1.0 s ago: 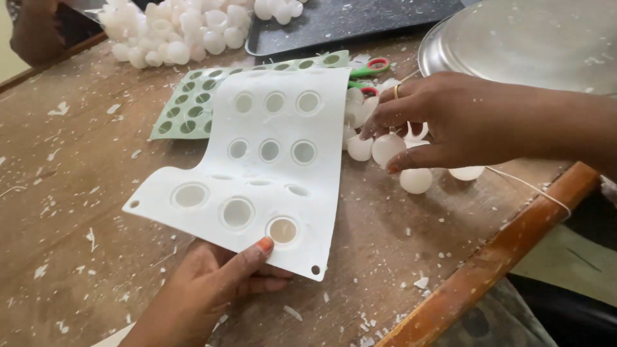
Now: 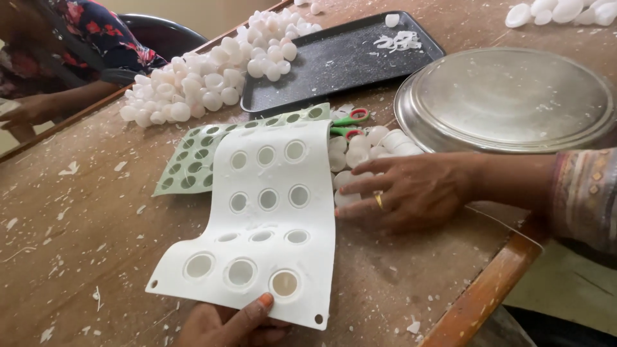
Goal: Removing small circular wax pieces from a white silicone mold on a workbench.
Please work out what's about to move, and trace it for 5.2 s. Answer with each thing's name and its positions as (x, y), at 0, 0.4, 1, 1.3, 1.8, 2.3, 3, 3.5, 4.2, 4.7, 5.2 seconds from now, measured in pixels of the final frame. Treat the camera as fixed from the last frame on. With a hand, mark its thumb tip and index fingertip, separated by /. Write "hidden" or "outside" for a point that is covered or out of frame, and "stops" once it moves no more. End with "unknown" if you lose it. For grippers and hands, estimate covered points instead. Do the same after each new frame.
white silicone mold: (262, 212) (275, 214) (267, 216) (260, 219) (258, 219) (259, 222) (258, 219) (261, 218) (260, 220) (257, 227) (255, 224)
left hand: (270, 290)/(264, 283) (280, 293)/(274, 270) (273, 286)/(259, 259) (271, 283)/(263, 267) (263, 278)/(264, 269) (258, 279)/(262, 268) (253, 276)/(259, 265) (249, 266)/(269, 284) (264, 283)/(259, 263) (262, 284)/(260, 264) (254, 277)/(261, 268)
right hand: (388, 232)/(358, 227) (328, 272)/(320, 259) (279, 301)/(287, 265) (271, 293)/(281, 251) (273, 309)/(273, 249) (274, 316)/(276, 254) (270, 316)/(273, 251) (263, 319)/(282, 259) (287, 324)/(310, 285) (286, 328)/(310, 289) (273, 327)/(301, 279)

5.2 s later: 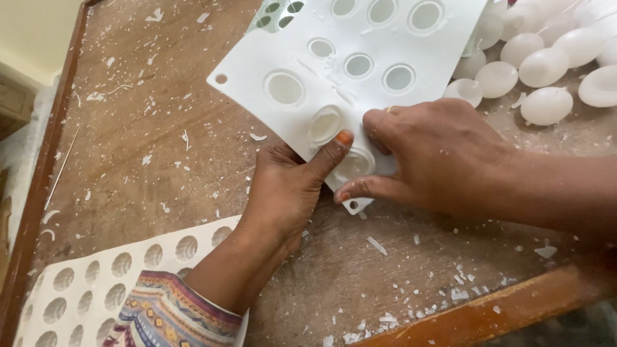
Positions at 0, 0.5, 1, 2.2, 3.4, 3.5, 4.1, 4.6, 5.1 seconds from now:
white silicone mold: (352, 77) (352, 81) (356, 69) (356, 80) (358, 76) (357, 77) (361, 67) (360, 70) (367, 67)
left hand: (346, 140)/(349, 135) (356, 141)/(348, 126) (354, 134)/(359, 136) (371, 159)/(372, 164) (354, 130)/(368, 150) (353, 127)/(367, 142) (338, 116)/(363, 143) (336, 120)/(362, 135) (333, 116)/(348, 133)
right hand: (355, 200)/(394, 158) (352, 204)/(383, 168) (353, 118)/(386, 135) (364, 125)/(360, 149) (367, 119)/(374, 152) (363, 122)/(342, 137) (362, 117)/(372, 143) (356, 128)/(364, 147) (346, 187)/(388, 127)

